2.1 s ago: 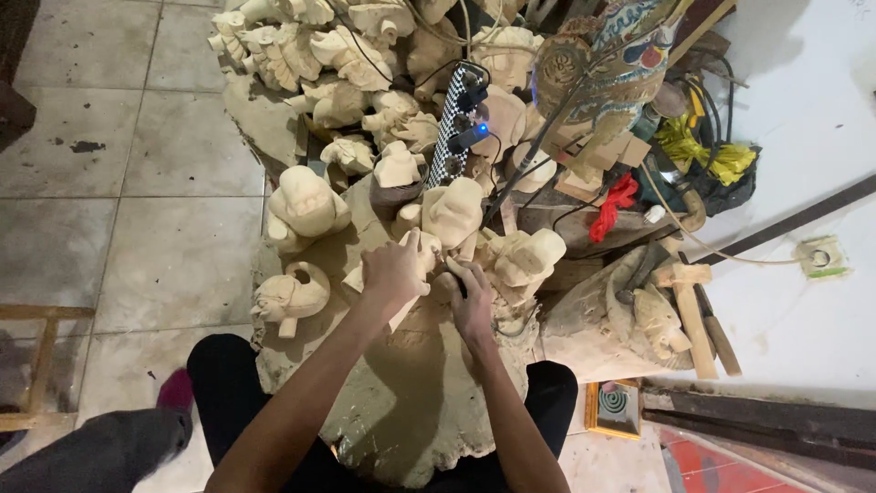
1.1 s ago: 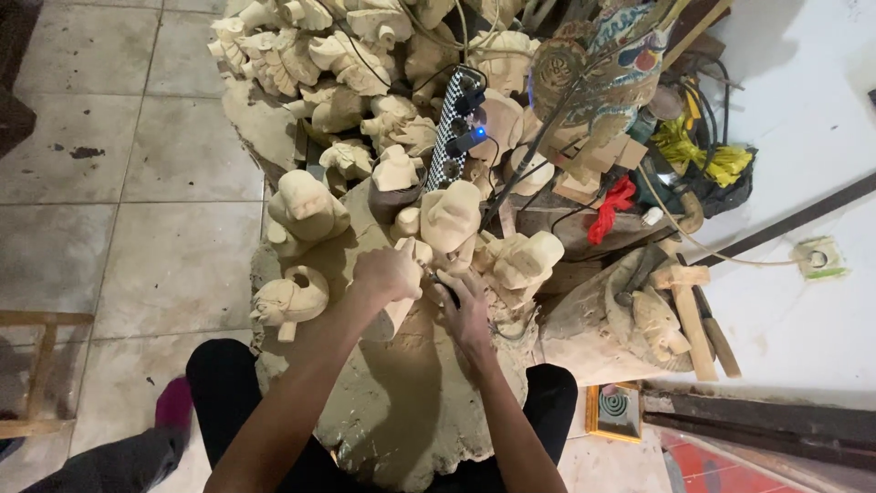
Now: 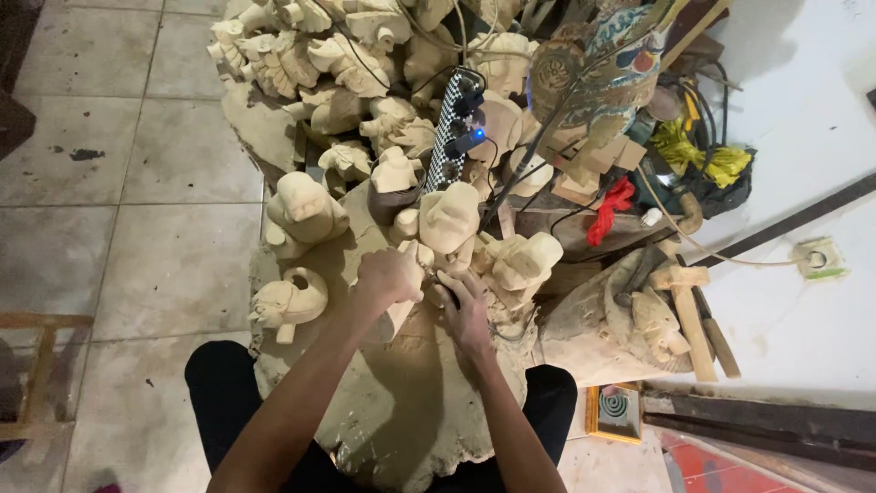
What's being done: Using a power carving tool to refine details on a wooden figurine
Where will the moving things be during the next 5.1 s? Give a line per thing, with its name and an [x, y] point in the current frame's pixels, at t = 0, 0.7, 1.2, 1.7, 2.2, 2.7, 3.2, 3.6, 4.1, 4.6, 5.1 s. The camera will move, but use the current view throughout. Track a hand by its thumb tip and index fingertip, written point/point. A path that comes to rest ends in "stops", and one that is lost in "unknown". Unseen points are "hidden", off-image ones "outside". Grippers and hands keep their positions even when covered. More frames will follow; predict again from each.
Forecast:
left hand: [419, 294]/[414, 244] [418, 294]/[413, 247] [420, 297]/[414, 245] [418, 297]/[413, 245] [413, 296]/[412, 244] [417, 294]/[415, 246] [420, 297]/[417, 249] [417, 298]/[418, 245] [411, 296]/[419, 246] [409, 292]/[404, 262] [407, 290]/[407, 253]

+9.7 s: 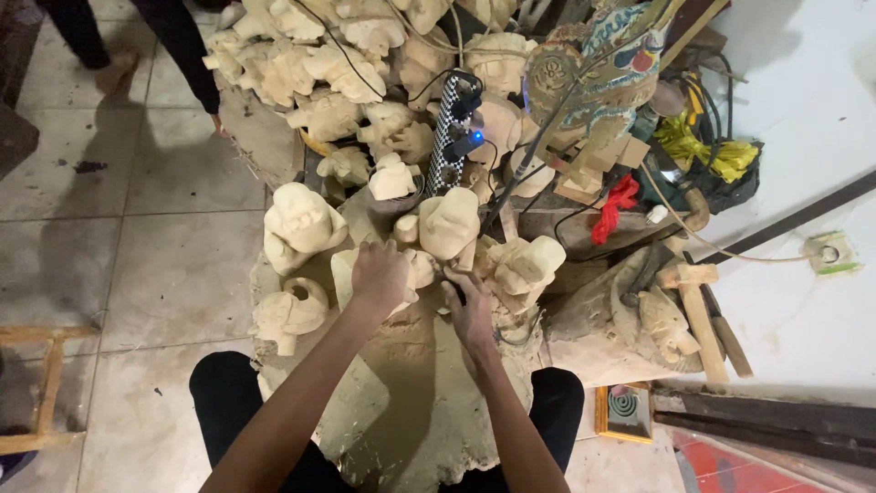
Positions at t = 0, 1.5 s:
black rotary carving tool: [456, 290] [446, 307]
right hand: [441, 286]/[441, 275] [430, 303]/[429, 290]

